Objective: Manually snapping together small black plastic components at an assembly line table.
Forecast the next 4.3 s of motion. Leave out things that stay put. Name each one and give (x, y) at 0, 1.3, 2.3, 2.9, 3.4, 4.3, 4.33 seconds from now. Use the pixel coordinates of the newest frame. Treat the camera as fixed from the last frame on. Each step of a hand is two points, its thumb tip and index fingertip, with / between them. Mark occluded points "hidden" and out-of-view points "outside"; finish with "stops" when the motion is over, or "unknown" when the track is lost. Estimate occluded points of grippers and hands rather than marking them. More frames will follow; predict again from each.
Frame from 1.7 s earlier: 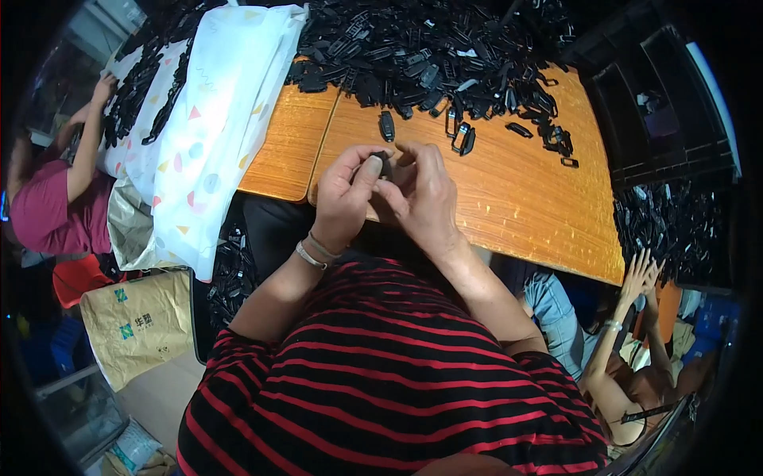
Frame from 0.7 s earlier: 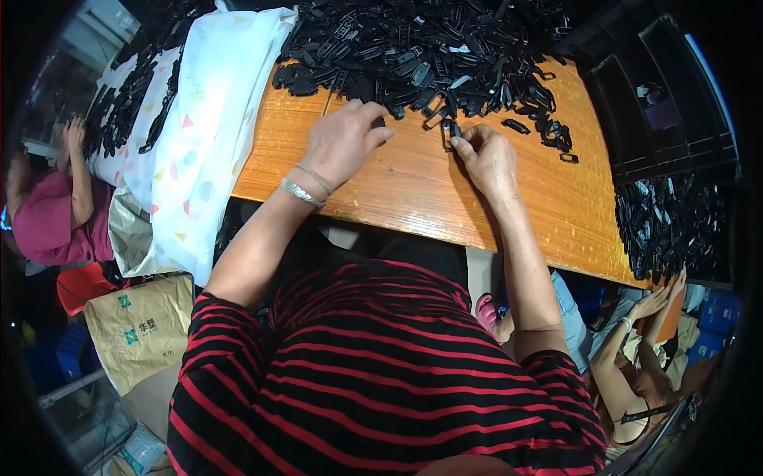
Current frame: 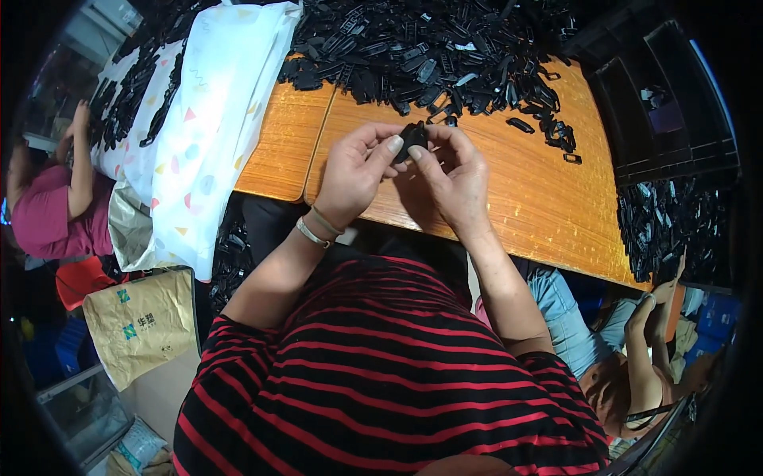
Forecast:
black plastic shell: (405, 140) (386, 183) (334, 193) hidden hidden hidden hidden
black plastic frame: (420, 136) (389, 186) (334, 193) hidden hidden hidden hidden
left hand: (400, 145)/(404, 134) (379, 162)/(389, 171) (332, 195)/(331, 188) (304, 120)/(301, 106) (254, 82)/(242, 60) (307, 51)/(300, 46) (312, 54)/(304, 49)
right hand: (413, 151)/(421, 130) (364, 194)/(382, 162) (348, 207)/(344, 174) (456, 135)/(464, 118) (450, 142)/(459, 130) stops

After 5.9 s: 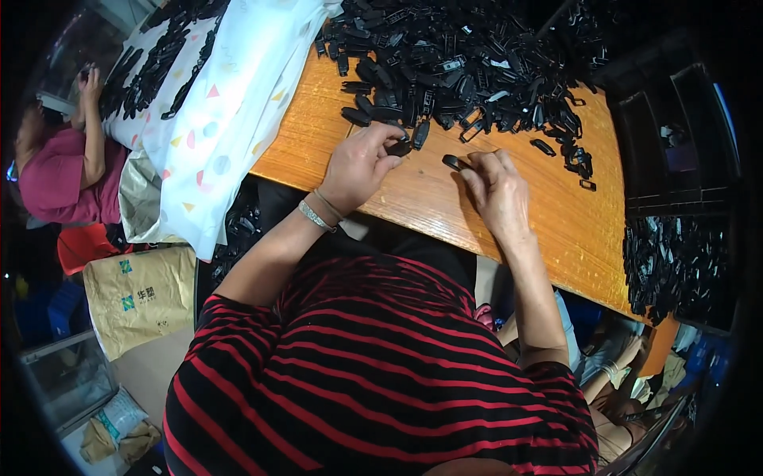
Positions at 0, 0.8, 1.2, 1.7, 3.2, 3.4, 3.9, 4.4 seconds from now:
black plastic frame: (455, 163) (453, 165) (431, 154) (432, 148) hidden hidden hidden hidden
black plastic shell: (398, 148) (404, 151) (414, 161) (418, 142) hidden hidden hidden hidden
black plastic shell: hidden hidden (396, 128) (396, 128) (396, 128) (396, 128) (403, 139) (406, 140)
black plastic frame: (472, 130) (472, 130) (472, 130) (472, 130) (472, 130) (470, 132) (458, 145) (426, 143)
left hand: (395, 158)/(397, 141) (397, 144)/(414, 124) (409, 147)/(429, 138) (415, 142)/(425, 130) (293, 213)/(291, 211) (319, 180)/(323, 169) (391, 140)/(398, 130) (405, 150)/(409, 129)
right hand: (468, 170)/(474, 159) (458, 174)/(452, 159) (431, 161)/(433, 143) (431, 163)/(439, 147) (399, 189)/(403, 171) (466, 142)/(468, 132) (466, 154)/(468, 140) (421, 160)/(427, 136)

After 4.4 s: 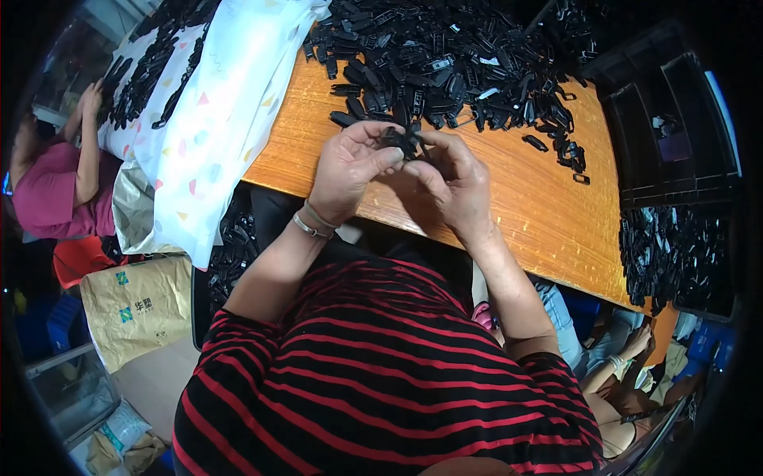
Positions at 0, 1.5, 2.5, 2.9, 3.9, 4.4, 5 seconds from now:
black plastic shell: (396, 142) (392, 187) hidden hidden hidden hidden hidden
black plastic frame: (416, 144) (398, 190) hidden hidden hidden hidden hidden
black plastic shell: (412, 133) (412, 133) (411, 148) (410, 146) (422, 148) (414, 160) hidden
black plastic frame: hidden hidden hidden (449, 148) (433, 152) (422, 165) hidden
left hand: (396, 152)/(399, 131) (381, 176)/(392, 177) (400, 144)/(396, 137) (407, 154)/(404, 140) (413, 152)/(418, 136) (412, 160)/(420, 148) (301, 195)/(300, 204)
right hand: (412, 161)/(417, 137) (368, 197)/(382, 152) (460, 131)/(463, 124) (458, 150)/(457, 137) (432, 168)/(440, 148) (412, 177)/(432, 151) (425, 184)/(431, 162)

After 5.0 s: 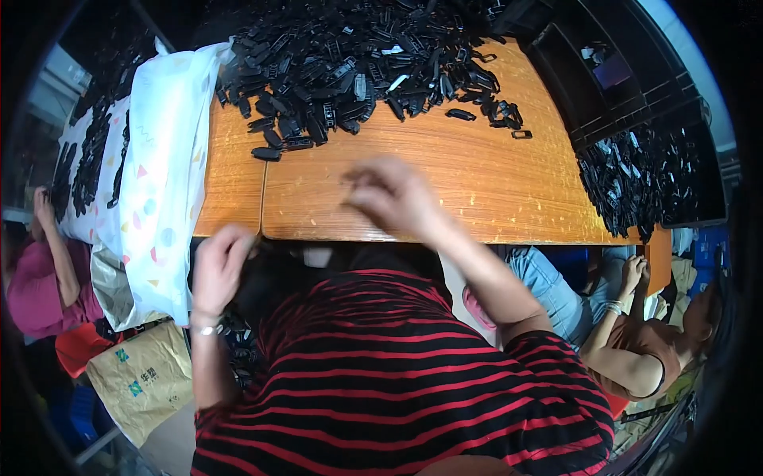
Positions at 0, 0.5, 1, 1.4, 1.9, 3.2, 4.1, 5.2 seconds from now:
black plastic shell: (266, 154) (270, 154) (277, 155) (314, 164) (317, 167) hidden hidden hidden
black plastic frame: (460, 114) (463, 112) (358, 156) (320, 158) (320, 169) hidden hidden hidden
left hand: (247, 237)/(249, 245) (265, 170)/(262, 154) (279, 167)/(273, 152) (308, 172)/(311, 155) (312, 177)/(314, 157) (231, 216)/(230, 208) (301, 181)/(298, 174) (319, 207)/(322, 186)
right hand: (358, 191)/(359, 168) (454, 113)/(470, 112) (369, 161)/(368, 145) (331, 169)/(331, 150) (333, 181)/(333, 160) (475, 103)/(483, 89) (391, 157)/(393, 146) (390, 159)/(392, 144)

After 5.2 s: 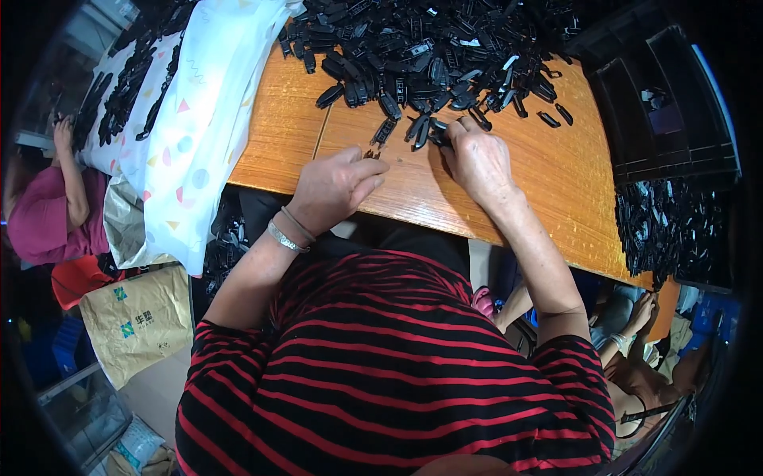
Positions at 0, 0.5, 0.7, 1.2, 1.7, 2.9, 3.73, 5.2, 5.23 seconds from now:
black plastic shell: (372, 155) (377, 165) (375, 162) (382, 149) (392, 147) hidden hidden hidden hidden
black plastic frame: (440, 137) (418, 171) (421, 174) (420, 172) (403, 151) hidden hidden hidden hidden
black plastic shell: (384, 131) (384, 131) (384, 131) (384, 131) (384, 131) (384, 131) (405, 134) (392, 183) (391, 183)
black plastic frame: hidden hidden hidden hidden hidden (480, 147) (441, 137) (393, 188) (392, 187)
left hand: (370, 179)/(378, 158) (368, 175)/(378, 154) (367, 166)/(379, 146) (372, 156)/(381, 142) (386, 156)/(392, 137) (267, 210)/(264, 200) (393, 138)/(398, 127) (381, 159)/(392, 177) (381, 162)/(390, 181)
right hand: (447, 148)/(452, 134) (432, 176)/(430, 162) (433, 184)/(429, 166) (432, 181)/(432, 165) (404, 164)/(410, 146) (486, 155)/(484, 142) (450, 152)/(449, 124) (368, 197)/(384, 151) (364, 199)/(381, 153)

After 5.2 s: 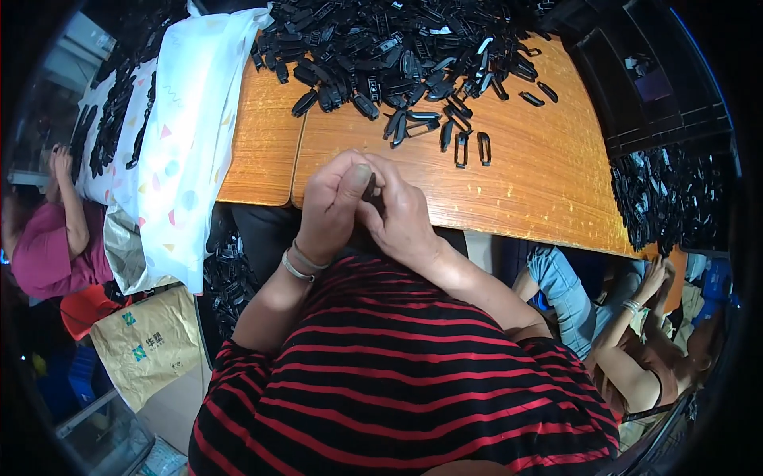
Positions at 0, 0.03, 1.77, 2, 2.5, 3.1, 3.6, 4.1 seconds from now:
black plastic shell: (366, 107) (366, 107) (377, 135) (382, 137) (382, 132) (372, 150) (371, 179) hidden
black plastic frame: (422, 129) (422, 129) (393, 136) (393, 138) (397, 132) (378, 152) (376, 179) hidden
left hand: (358, 161)/(373, 178) (358, 164)/(372, 182) (375, 142)/(381, 130) (382, 145)/(385, 129) (380, 144)/(383, 124) (374, 157)/(380, 145) (379, 176)/(383, 173) (267, 227)/(267, 228)
right hand: (353, 200)/(363, 152) (350, 203)/(359, 154) (399, 145)/(394, 119) (399, 144)/(394, 114) (402, 148)/(402, 119) (382, 167)/(383, 138) (360, 193)/(371, 164) (377, 164)/(386, 154)

